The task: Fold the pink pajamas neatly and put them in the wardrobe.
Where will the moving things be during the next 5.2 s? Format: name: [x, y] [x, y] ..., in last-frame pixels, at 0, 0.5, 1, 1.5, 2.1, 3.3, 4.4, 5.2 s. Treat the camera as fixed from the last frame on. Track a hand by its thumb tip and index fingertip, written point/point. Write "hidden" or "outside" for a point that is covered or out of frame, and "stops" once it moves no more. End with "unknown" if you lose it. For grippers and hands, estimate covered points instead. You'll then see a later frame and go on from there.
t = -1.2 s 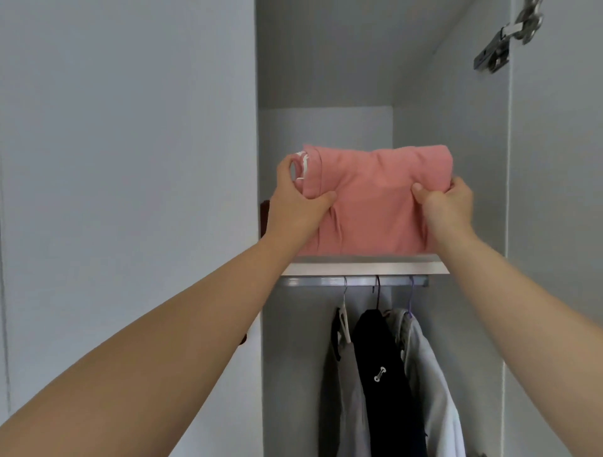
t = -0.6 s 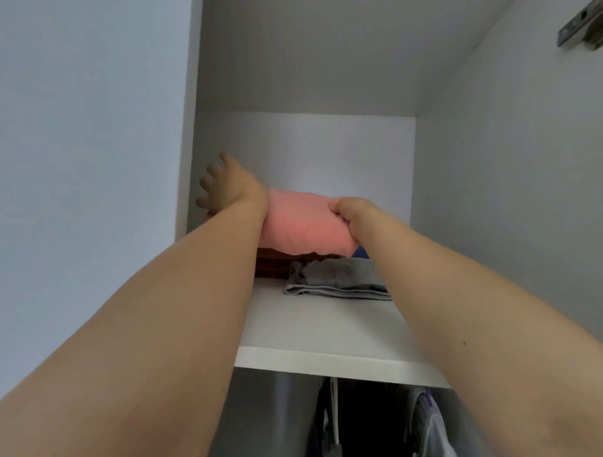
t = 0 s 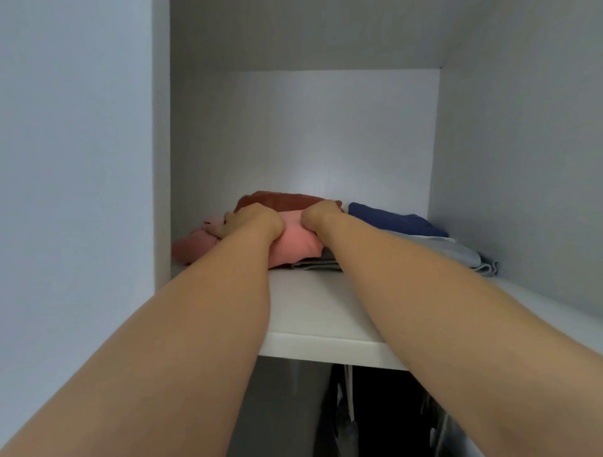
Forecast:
folded pink pajamas: [275, 240] [275, 251] [281, 245] [281, 251] [281, 251] hidden hidden hidden
left hand: [264, 222]/[248, 218] [277, 233]/[255, 228] [284, 214]/[280, 201] unknown
right hand: [310, 223]/[327, 215] [308, 232]/[311, 228] [322, 207]/[331, 215] outside unknown

